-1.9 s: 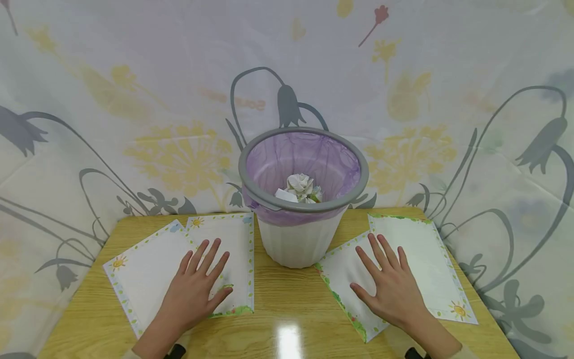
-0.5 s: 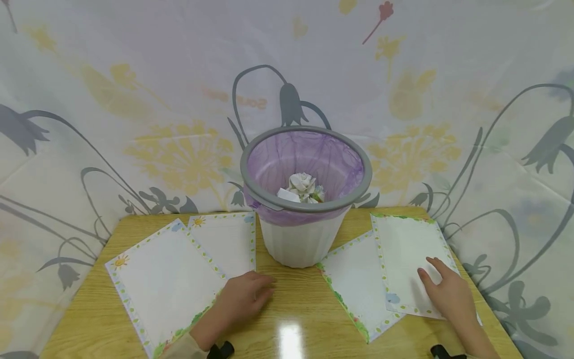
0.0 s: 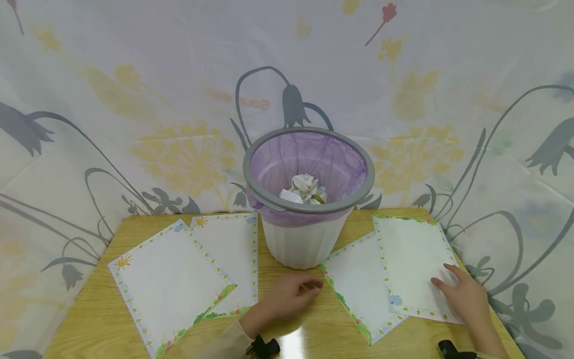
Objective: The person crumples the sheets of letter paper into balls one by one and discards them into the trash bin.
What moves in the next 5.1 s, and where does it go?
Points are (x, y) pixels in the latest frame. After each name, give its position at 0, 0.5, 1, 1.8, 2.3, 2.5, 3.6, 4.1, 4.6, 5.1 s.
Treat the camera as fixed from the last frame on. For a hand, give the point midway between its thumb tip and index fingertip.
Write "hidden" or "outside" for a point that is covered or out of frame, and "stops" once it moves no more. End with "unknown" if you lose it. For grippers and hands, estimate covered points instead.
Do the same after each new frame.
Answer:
white letter paper with decorated border: (419, 266) (419, 266) (418, 267) (404, 265) (396, 262) (391, 263) (377, 260) (380, 256) (389, 253) (386, 254)
left hand: (324, 286) (353, 277) (377, 270) (380, 266) (372, 255) (369, 251) (369, 263) (365, 266) (357, 268) (353, 271)
right hand: (440, 271) (437, 276) (439, 277) (434, 275) (428, 272) (421, 272) (387, 257) (383, 264) (391, 264) (387, 265)

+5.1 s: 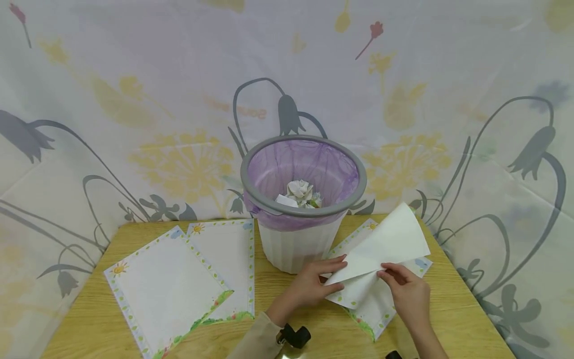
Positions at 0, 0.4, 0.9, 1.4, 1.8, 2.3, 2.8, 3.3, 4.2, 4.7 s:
white letter paper with decorated border: (378, 255) (377, 255) (378, 257) (373, 259) (368, 261) (369, 259) (362, 261) (357, 265) (343, 283) (344, 285)
right hand: (381, 268) (383, 263) (388, 254) (380, 257) (371, 265) (365, 271) (360, 271) (366, 269) (348, 274) (348, 275)

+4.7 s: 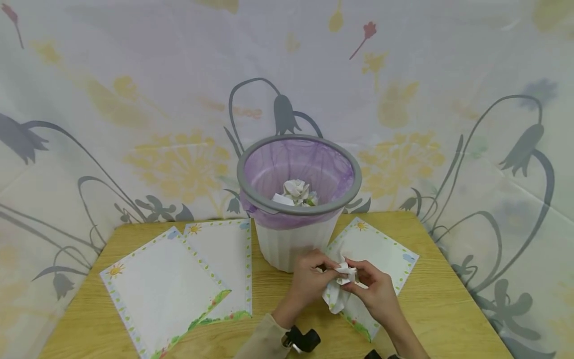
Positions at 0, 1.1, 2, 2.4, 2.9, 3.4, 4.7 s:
right hand: (345, 273) (351, 281) (352, 266) (355, 261) (351, 264) (355, 273) (348, 273)

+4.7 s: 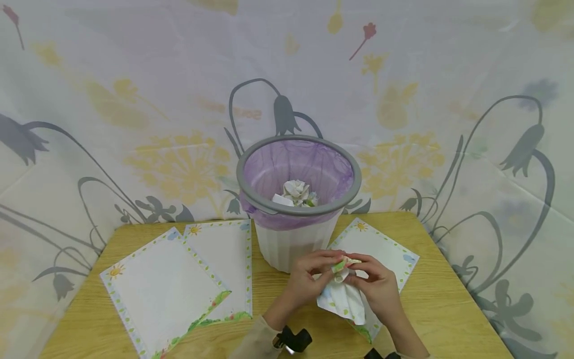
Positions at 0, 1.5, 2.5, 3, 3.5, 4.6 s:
white letter paper with decorated border: (343, 288) (342, 283) (342, 285) (341, 285) (339, 283) (333, 273)
left hand: (342, 264) (333, 274) (342, 275) (351, 297) (349, 300) (333, 272)

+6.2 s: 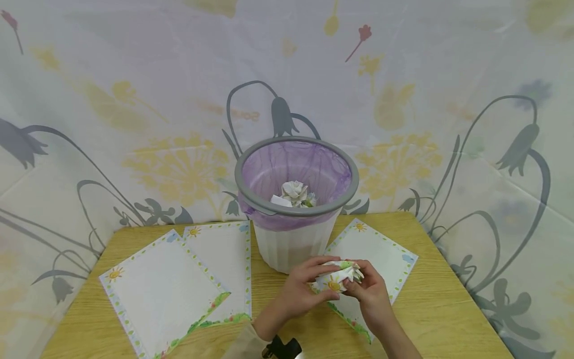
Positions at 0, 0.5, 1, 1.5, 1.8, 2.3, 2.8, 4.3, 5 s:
left hand: (342, 281) (341, 280) (344, 276) (339, 275) (336, 273) (332, 273) (338, 272) (337, 282) (338, 284)

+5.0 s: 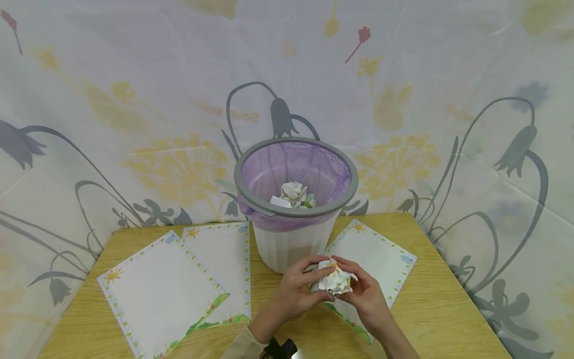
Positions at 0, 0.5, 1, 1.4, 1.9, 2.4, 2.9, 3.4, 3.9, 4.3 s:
white letter paper with decorated border: (334, 278) (334, 280) (334, 277) (328, 269) (331, 272) (327, 282) (322, 284) (319, 284) (314, 283) (302, 278)
left hand: (337, 285) (337, 283) (335, 276) (330, 268) (335, 274) (325, 289) (324, 288) (321, 287) (315, 288) (301, 283)
right hand: (337, 276) (334, 276) (332, 277) (339, 267) (339, 263) (337, 274) (334, 280) (330, 278) (328, 276) (341, 256)

